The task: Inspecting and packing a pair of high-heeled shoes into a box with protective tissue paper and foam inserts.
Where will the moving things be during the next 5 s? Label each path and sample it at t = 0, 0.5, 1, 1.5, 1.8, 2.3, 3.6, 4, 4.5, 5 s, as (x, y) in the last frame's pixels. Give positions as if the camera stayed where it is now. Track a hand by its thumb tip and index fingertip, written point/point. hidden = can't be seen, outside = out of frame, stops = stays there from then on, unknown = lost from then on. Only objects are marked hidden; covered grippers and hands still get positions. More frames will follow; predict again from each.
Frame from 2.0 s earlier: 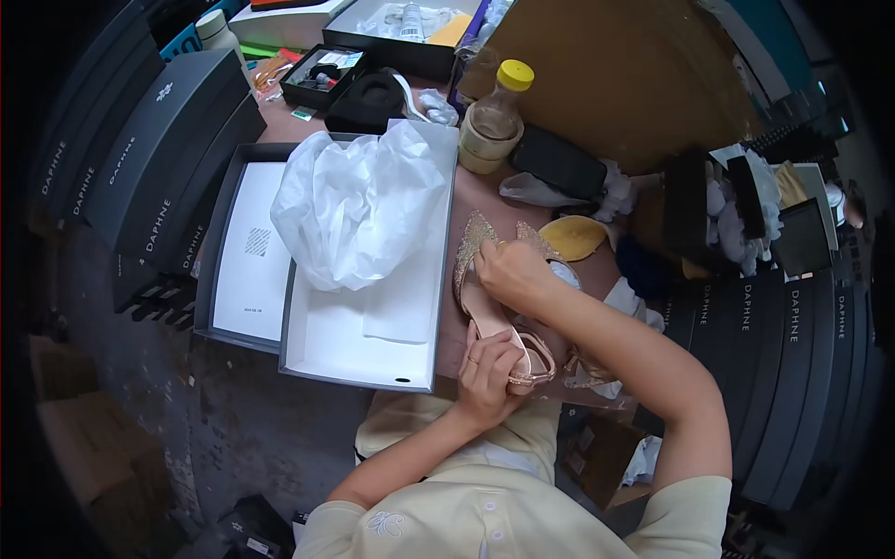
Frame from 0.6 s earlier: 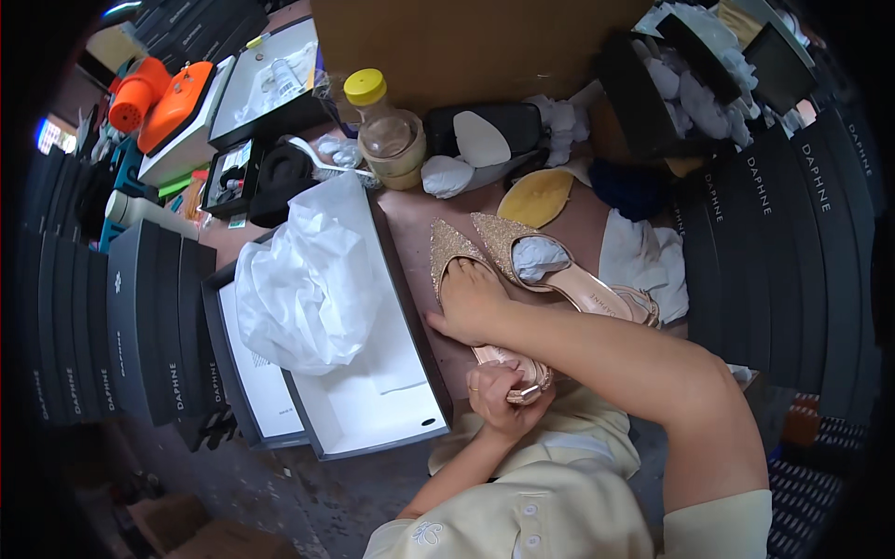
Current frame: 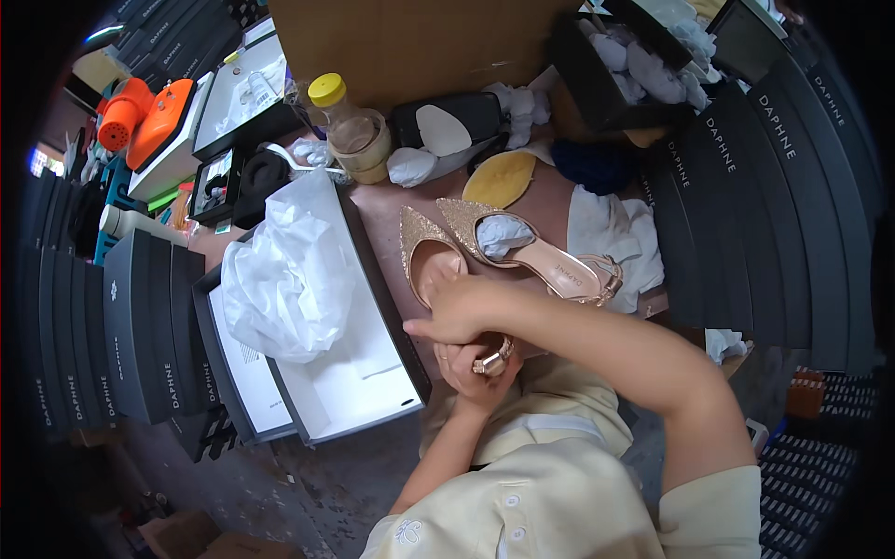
gold glitter high-heeled shoe: (442, 279) (445, 295) (445, 295) (445, 295) (445, 295) (445, 295) (434, 281) (456, 294) (478, 361) (487, 363)
gold glitter high-heeled shoe: (529, 252) (527, 257) (516, 277) (505, 263) (515, 271) (506, 264) (617, 374) (603, 395) (597, 405) (611, 403)
white foam toe insert: hidden hidden (489, 254) (482, 136) stops
crumpled tissue ball: (502, 235) (501, 242) (540, 203) (530, 188) stops
left hand: (515, 345)/(477, 340) (602, 306)/(591, 266) (586, 335)/(575, 313) (596, 327)/(585, 314) (591, 339)/(581, 336) (581, 329)/(565, 321) (429, 327)/(446, 313) (470, 345)/(482, 327) (493, 388)/(479, 343) (506, 391)/(493, 351)
right hand: (408, 324)/(438, 295) (524, 242)/(504, 217) (504, 261)/(506, 255) (493, 276)/(481, 240) (461, 287)/(474, 242) (478, 294)/(480, 256) (741, 350)/(706, 331) (751, 358)/(722, 323) (750, 380)/(713, 360) (735, 388)/(718, 359)

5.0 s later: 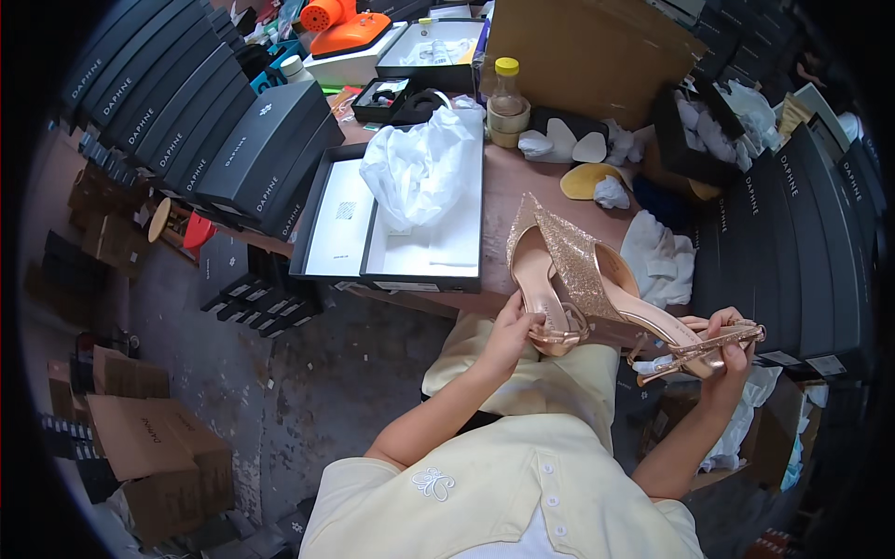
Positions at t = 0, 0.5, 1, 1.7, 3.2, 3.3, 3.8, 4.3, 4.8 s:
gold glitter high-heeled shoe: (536, 279) (471, 284) (515, 260) (525, 256) (533, 239) (533, 239) (528, 244) (534, 248) (534, 253)
gold glitter high-heeled shoe: (625, 300) (622, 253) (588, 262) (592, 282) (577, 208) stops
white foam toe insert: (590, 147) (590, 147) (590, 147) (590, 147) (591, 149) (587, 146) (527, 234) (528, 226) hidden
crumpled tissue ball: (534, 143) (534, 143) (534, 143) (534, 143) (534, 143) (534, 143) (534, 143) (528, 147) (525, 216)
left hand: (538, 316)/(540, 287) (514, 296)/(518, 331) (528, 287)/(522, 326) (551, 281)/(534, 332) (513, 273)/(496, 257) (517, 286)/(502, 256) (567, 319)/(556, 278) (574, 313)/(563, 277) (575, 317)/(564, 276)
right hand: (728, 344)/(717, 329) (666, 338)/(622, 326) (638, 339)/(592, 332) (638, 344)/(594, 338) (590, 164)/(593, 146) (589, 159)/(588, 143) (540, 257)/(534, 244) (530, 162)/(533, 140) (532, 228)/(532, 214)

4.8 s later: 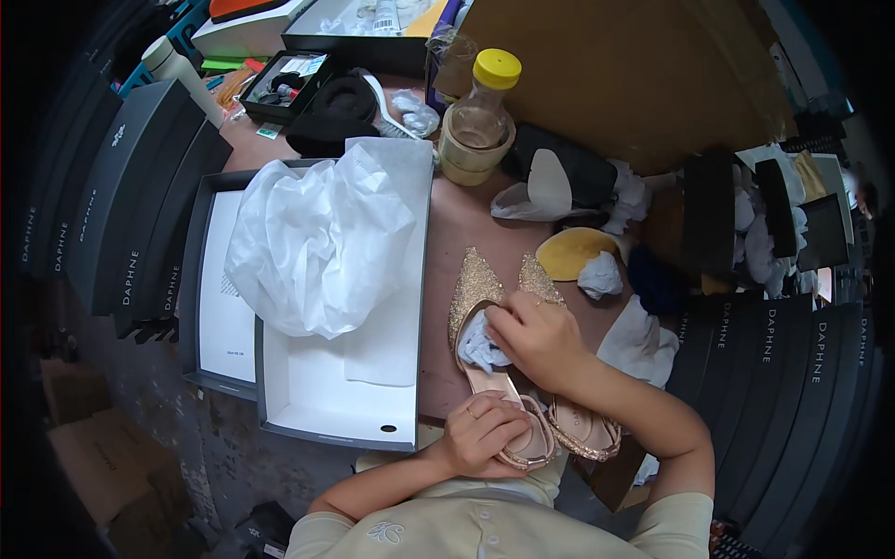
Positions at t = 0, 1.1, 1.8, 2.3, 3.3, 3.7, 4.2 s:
gold glitter high-heeled shoe: (487, 368) (483, 365) (467, 354) (458, 345) stops
white foam toe insert: (550, 180) (550, 180) (550, 180) (555, 161) (536, 324) (544, 327) hidden
crumpled tissue ball: (482, 341) (477, 338) (463, 305) stops
crumpled tissue ball: (600, 275) (600, 275) (600, 275) (600, 275) (600, 275) (603, 283) (544, 326)
left hand: (531, 462)/(526, 421) (530, 462)/(521, 422) (517, 446)/(507, 427) (558, 505)/(579, 512) (566, 449)/(585, 433) stops
right hand: (489, 342)/(492, 322) (483, 365)/(488, 341) (511, 307)/(523, 284) (563, 186)/(583, 175) (551, 338)/(553, 316) (604, 311)/(605, 272) (555, 341)/(557, 315)

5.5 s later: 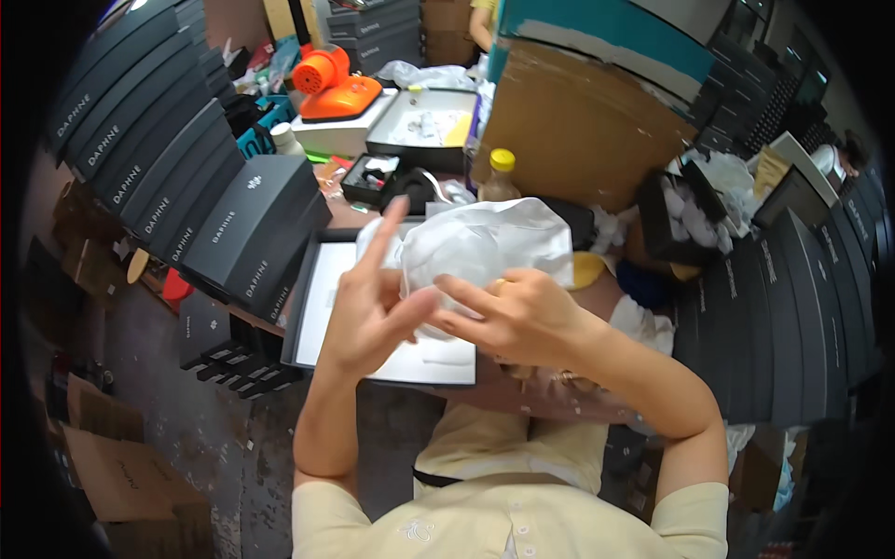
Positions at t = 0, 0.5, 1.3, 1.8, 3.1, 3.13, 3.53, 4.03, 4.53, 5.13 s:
gold glitter high-heeled shoe: (520, 373) (520, 373) (517, 327) (590, 357) (554, 413) (559, 405) (560, 365) (565, 372) (569, 378) hidden
white tissue shoe bag: (482, 249) (375, 243) (400, 270) (516, 221) (527, 321) (529, 321) (537, 306) (576, 343) (525, 333) (329, 285)
left hand: (435, 283)/(401, 206) (298, 148)/(319, 139) (375, 196)/(371, 187) (494, 187)/(494, 197) (492, 427)/(501, 392) (496, 418)/(509, 376) (495, 280)/(521, 257) (603, 330)/(568, 350) (369, 306)/(388, 287) (300, 305)/(329, 283)
right hand: (468, 319)/(445, 312) (523, 376)/(539, 369) (502, 367)/(520, 358) (682, 409)/(656, 398) (508, 376)/(510, 354) (508, 373)/(510, 352) (507, 377)/(502, 356) (498, 367)/(510, 321) (473, 374)/(476, 329) (358, 359)/(334, 337)

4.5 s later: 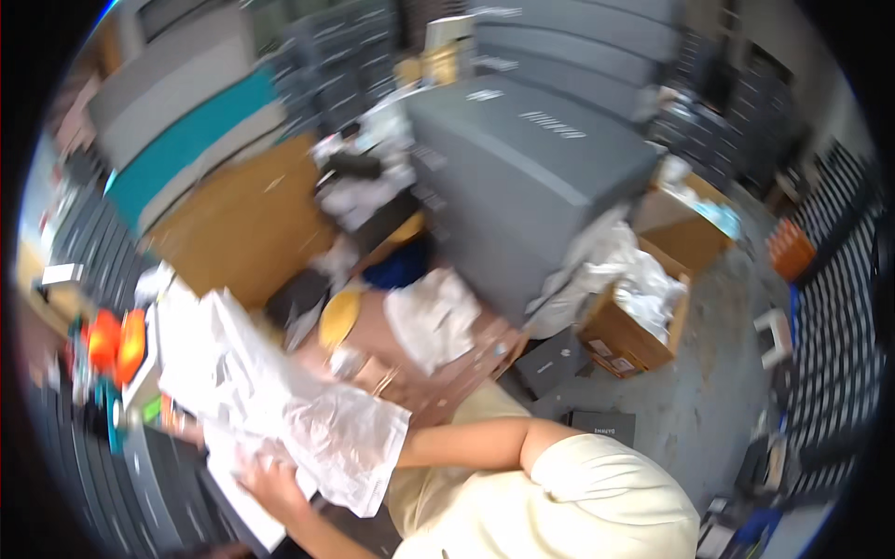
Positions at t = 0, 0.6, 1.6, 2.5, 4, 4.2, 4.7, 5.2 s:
gold glitter high-heeled shoe: (322, 426) hidden hidden (276, 460) hidden hidden hidden hidden
gold glitter high-heeled shoe: (365, 372) (365, 372) (365, 372) (365, 372) (365, 372) (370, 367) (415, 371) (398, 393)
white tissue shoe bag: (301, 412) (164, 466) (192, 432) (245, 460) (241, 466) stops
white tissue shoe bag: (238, 434) (238, 434) (258, 325) (291, 306) (287, 342) (233, 324) (268, 353) (292, 365)
thin white divider sheet: (309, 437) (309, 437) hidden (241, 404) (270, 433) stops
left hand: (235, 471)/(239, 448) (212, 503)/(213, 476) (289, 471)/(265, 465) (345, 468)/(340, 467) (263, 345)/(262, 332) (194, 338)/(161, 306) (315, 377)/(310, 366) (284, 385)/(276, 349)
right hand: (304, 464)/(277, 436) (252, 509)/(230, 507) (245, 455)/(238, 420) (244, 396)/(245, 389) (333, 354)/(315, 321) (392, 401)/(387, 360) (514, 349)/(473, 374) (508, 366)/(466, 396)

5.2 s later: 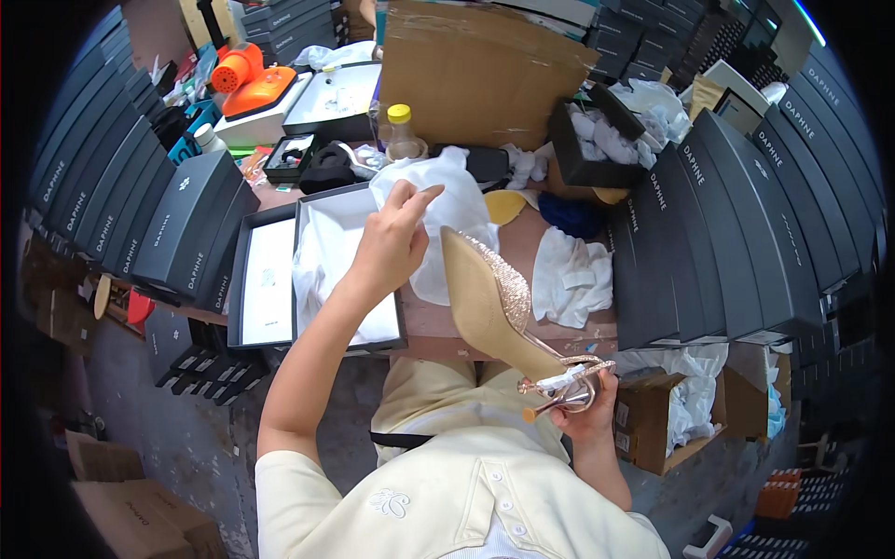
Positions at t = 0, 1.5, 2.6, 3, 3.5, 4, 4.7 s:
white tissue shoe bag: (445, 217) (423, 222) (528, 313) (354, 215) (371, 286) (359, 255) hidden
dark gray Daphne shoebox: (350, 270) (350, 270) (350, 270) (350, 270) (350, 270) (355, 275) (312, 203)
thin white divider sheet: (343, 252) (343, 252) (343, 252) (318, 228) (324, 241) (329, 252) hidden
left hand: (414, 228)/(438, 191) (464, 128)/(488, 86) (505, 284)/(517, 262) (368, 274)/(358, 240) (334, 296)/(322, 261) (307, 341)/(301, 327) (270, 368)/(263, 352)
right hand: (608, 366)/(558, 361) (452, 278)/(483, 198) (524, 293)/(524, 237) (331, 159)/(329, 134) (341, 220)/(342, 216) (350, 339)/(336, 301) (395, 231)/(400, 197)

